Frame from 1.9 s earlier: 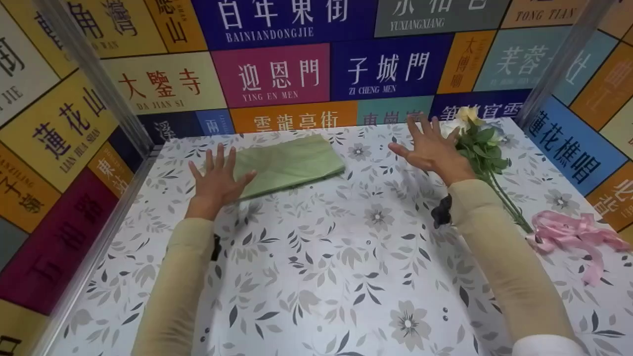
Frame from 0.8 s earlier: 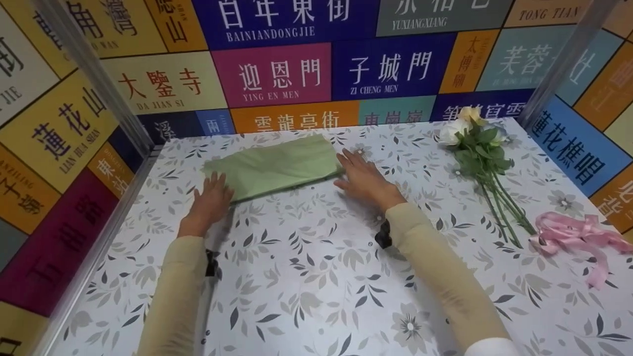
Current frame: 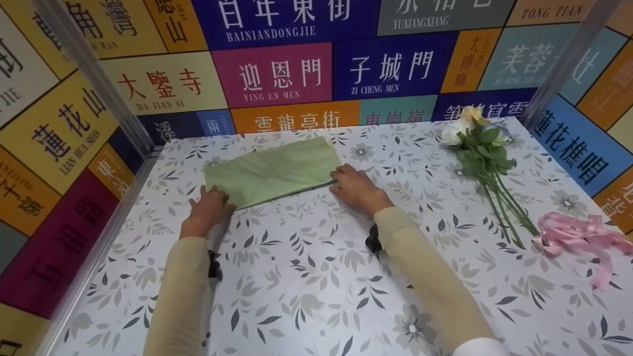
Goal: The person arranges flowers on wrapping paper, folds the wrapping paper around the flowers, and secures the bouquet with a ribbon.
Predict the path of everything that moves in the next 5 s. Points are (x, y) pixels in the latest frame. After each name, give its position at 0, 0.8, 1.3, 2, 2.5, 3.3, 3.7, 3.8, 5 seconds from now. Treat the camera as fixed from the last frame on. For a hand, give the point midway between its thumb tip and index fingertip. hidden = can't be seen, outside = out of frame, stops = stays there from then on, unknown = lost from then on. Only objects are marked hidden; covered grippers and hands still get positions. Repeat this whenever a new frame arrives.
green and cream wrapping paper: (274, 173) (289, 204) (298, 215) (318, 221) (322, 216) (336, 221) (342, 223) (344, 222) (334, 221)
left hand: (239, 198) (243, 199) (260, 208) (283, 200) (298, 187) (313, 219) (314, 233) (310, 232) (283, 216)
right hand: (337, 177) (353, 185) (365, 186) (356, 171) (309, 169) (355, 204) (386, 217) (392, 217) (383, 234)

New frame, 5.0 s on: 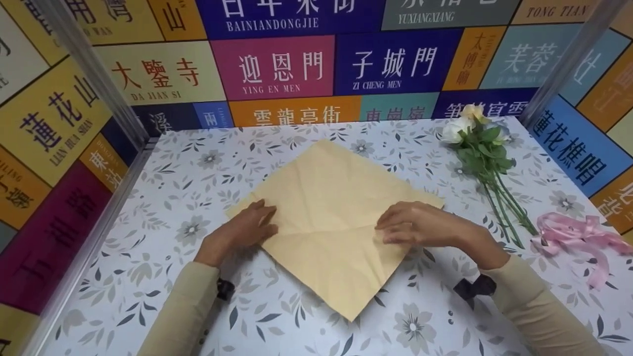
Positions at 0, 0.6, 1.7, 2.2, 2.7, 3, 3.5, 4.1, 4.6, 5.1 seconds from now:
right hand: (385, 231) (390, 214) (399, 217) (400, 215) (425, 184) (459, 173) (509, 185) (519, 205) (520, 195) (511, 187)

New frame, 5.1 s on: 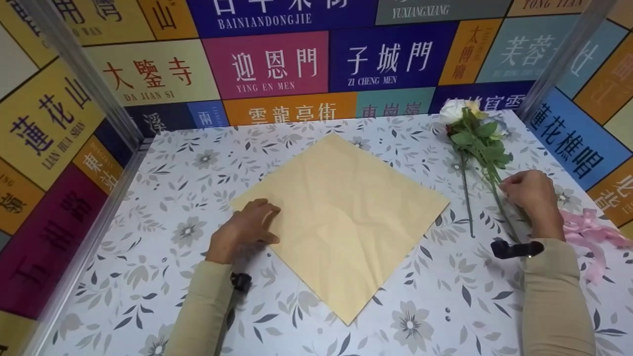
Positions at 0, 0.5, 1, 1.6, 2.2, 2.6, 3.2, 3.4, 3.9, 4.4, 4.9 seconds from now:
white rose: (485, 160) (476, 151) (450, 143) (398, 138) (357, 141) (329, 150) (313, 155) (314, 157) stops
right hand: (507, 182) (490, 168) (454, 161) (405, 156) (366, 157) (339, 163) (323, 168) (322, 170) (318, 174) (318, 177) (320, 172)

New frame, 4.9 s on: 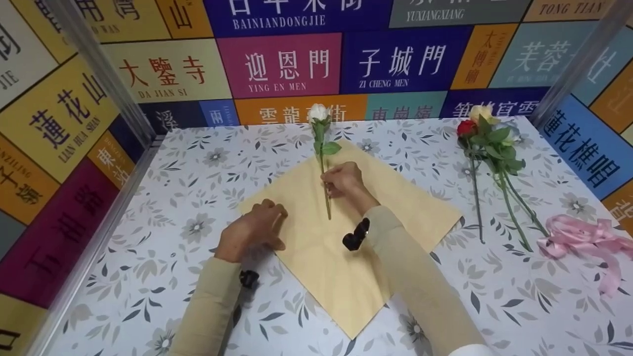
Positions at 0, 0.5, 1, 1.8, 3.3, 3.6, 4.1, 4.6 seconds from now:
right hand: (329, 173) (327, 175) (326, 183) (330, 182) (419, 168) (443, 174) (484, 187) (482, 206)

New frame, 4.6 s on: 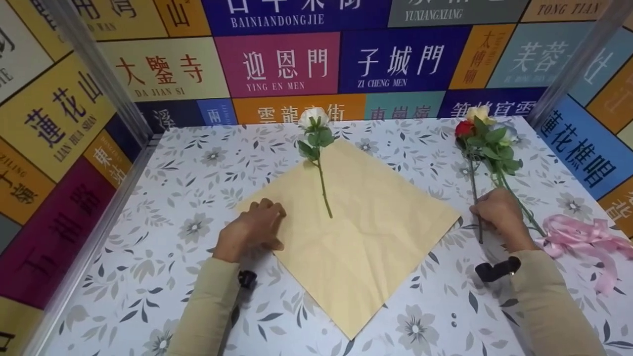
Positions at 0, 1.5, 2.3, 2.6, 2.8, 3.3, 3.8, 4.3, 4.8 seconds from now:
red rose: (473, 178) (408, 153) (358, 152) (346, 155) (342, 156) (331, 160) stops
right hand: (480, 205) (417, 177) (368, 178) (355, 179) (349, 179) (339, 183) (338, 183) (336, 186) (345, 183)

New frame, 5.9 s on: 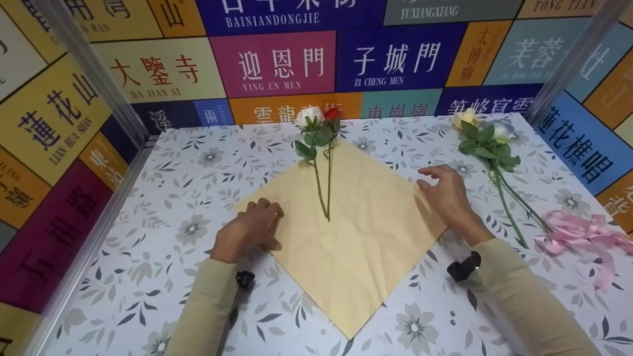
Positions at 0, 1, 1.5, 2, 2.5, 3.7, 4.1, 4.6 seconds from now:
pale yellow rose: (496, 170) (496, 170) (497, 170) (500, 168) (500, 163) (444, 141) (406, 145) (374, 150)
right hand: (425, 171) (498, 179) (527, 194) (526, 195) (519, 184) (451, 168) (416, 171) (383, 174)

